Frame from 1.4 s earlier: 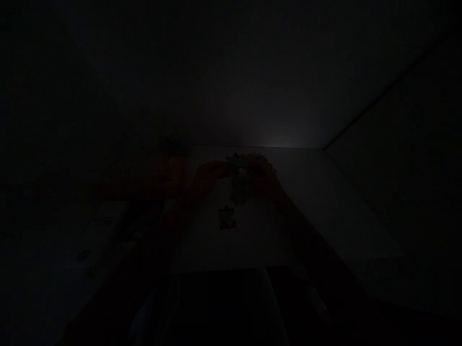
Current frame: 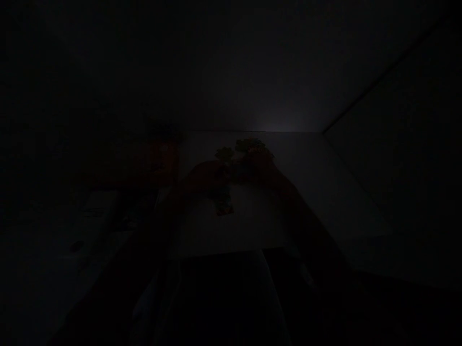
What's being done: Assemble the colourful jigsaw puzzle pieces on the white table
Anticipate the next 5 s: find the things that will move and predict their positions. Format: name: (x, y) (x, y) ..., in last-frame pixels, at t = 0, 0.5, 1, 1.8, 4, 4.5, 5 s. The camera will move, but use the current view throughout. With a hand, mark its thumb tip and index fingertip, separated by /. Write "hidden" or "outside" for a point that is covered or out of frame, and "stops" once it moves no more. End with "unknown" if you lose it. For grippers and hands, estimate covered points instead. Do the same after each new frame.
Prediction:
blue-green puzzle piece: (239, 167) (244, 153) (234, 152) (278, 152) hidden hidden hidden
blue and yellow puzzle piece: hidden hidden hidden hidden (250, 153) (292, 138) (285, 151)
left hand: (229, 179)/(227, 173) (237, 175)/(230, 163) (233, 155)/(226, 159) (234, 173)/(237, 168) (231, 174)/(232, 152) (237, 170)/(234, 160) (233, 168)/(231, 156)
right hand: (238, 176)/(236, 162) (248, 147)/(244, 147) (242, 152)/(240, 157) (260, 154)/(265, 154) (247, 161)/(253, 143) (284, 144)/(296, 139) (243, 171)/(245, 153)

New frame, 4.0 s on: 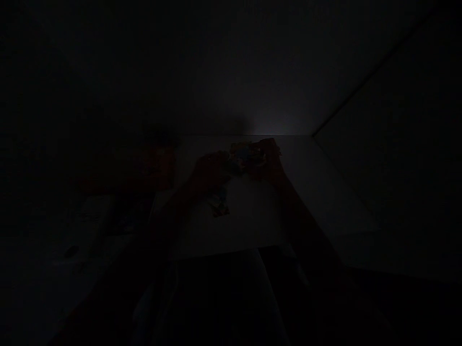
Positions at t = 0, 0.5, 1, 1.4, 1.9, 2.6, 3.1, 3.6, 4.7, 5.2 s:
blue and yellow puzzle piece: (244, 156) (283, 141) (277, 154) stops
left hand: (227, 176)/(227, 156) (232, 172)/(229, 162) (229, 171)/(227, 159) (229, 173)/(226, 159) (224, 165)/(220, 152) (228, 159)/(223, 154) (219, 162)/(215, 170) (220, 158)/(215, 164) (214, 154)/(212, 160) (218, 158)/(215, 162)
right hand: (241, 164)/(246, 146) (276, 147)/(287, 142) (238, 173)/(240, 155) (235, 177)/(238, 159) (237, 169)/(238, 150) (238, 159)/(239, 143) (243, 152)/(243, 149) (234, 175)/(238, 159) (232, 169)/(237, 170) (235, 174)/(238, 159)

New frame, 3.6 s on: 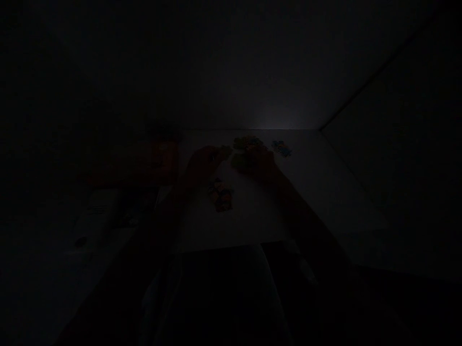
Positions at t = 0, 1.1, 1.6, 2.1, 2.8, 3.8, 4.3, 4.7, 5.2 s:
orange patterned puzzle piece: hidden hidden hidden (241, 155) (238, 154) (278, 145) hidden hidden hidden
bright red puzzle piece: hidden hidden hidden hidden hidden (263, 167) (274, 145) (281, 146) (281, 146)
right hand: (238, 170)/(241, 154) (235, 164)/(240, 165) (238, 169)/(241, 154) (247, 145)/(245, 152) (237, 155)/(241, 159) (261, 174)/(260, 160) (275, 143)/(281, 146) (253, 154)/(258, 150) (237, 171)/(239, 164)

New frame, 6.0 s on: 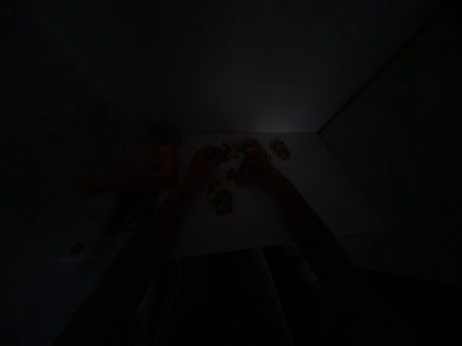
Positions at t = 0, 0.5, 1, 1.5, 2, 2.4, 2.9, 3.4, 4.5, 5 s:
green and pink puzzle piece: (233, 174) (232, 183) (232, 193) (232, 193) (232, 193) (232, 193) (232, 193) (232, 193) hidden hidden
dark multicoloured puzzle piece: hidden (245, 163) (249, 155) (246, 150) (278, 148) stops
red-orange puzzle piece: hidden hidden hidden hidden hidden hidden (245, 160) (229, 160) (228, 158) (242, 152)
left hand: (225, 151)/(221, 155) (223, 155)/(223, 163) (232, 168)/(229, 165) (225, 153)/(224, 162) stops
right hand: (238, 183)/(239, 171) (242, 168)/(242, 159) (246, 157)/(251, 154) (245, 160)/(248, 150) (270, 150)/(275, 149) (244, 161)/(244, 151) (254, 148)/(250, 144) (237, 163)/(232, 162) (234, 163)/(240, 155) (243, 150)/(245, 149)

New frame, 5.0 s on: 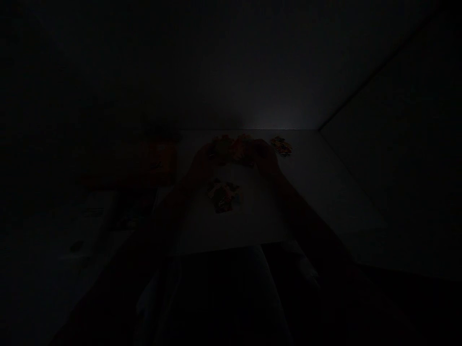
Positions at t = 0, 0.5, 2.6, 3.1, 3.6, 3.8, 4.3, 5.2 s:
red-orange puzzle piece: (241, 149) (236, 185) (236, 185) (236, 185) (236, 185) hidden hidden hidden
left hand: (226, 157)/(221, 147) (224, 153)/(219, 147) (207, 138)/(214, 142) (228, 147)/(226, 151) (221, 144)/(218, 148) (238, 173)/(234, 167) (229, 179)/(224, 173) (219, 154)/(218, 152)
right hand: (243, 147)/(245, 146) (232, 160)/(234, 157) (234, 168)/(236, 165) (236, 156)/(236, 160) (244, 158)/(247, 152) (241, 164)/(245, 155) (252, 146)/(256, 153) (244, 158)/(245, 149)

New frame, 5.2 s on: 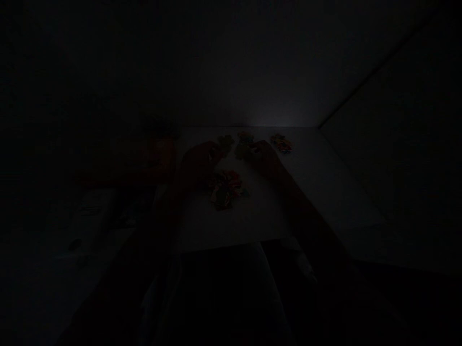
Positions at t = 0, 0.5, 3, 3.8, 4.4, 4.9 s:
yellow-green puzzle piece: (244, 151) (247, 144) (284, 143) stops
orange and dark puzzle piece: hidden hidden hidden (221, 141) (228, 141) (242, 144)
right hand: (244, 156)/(244, 147) (257, 142)/(254, 147) (255, 152)/(253, 150) (250, 141)/(251, 153) (240, 154)/(240, 155) (242, 151)/(245, 156)

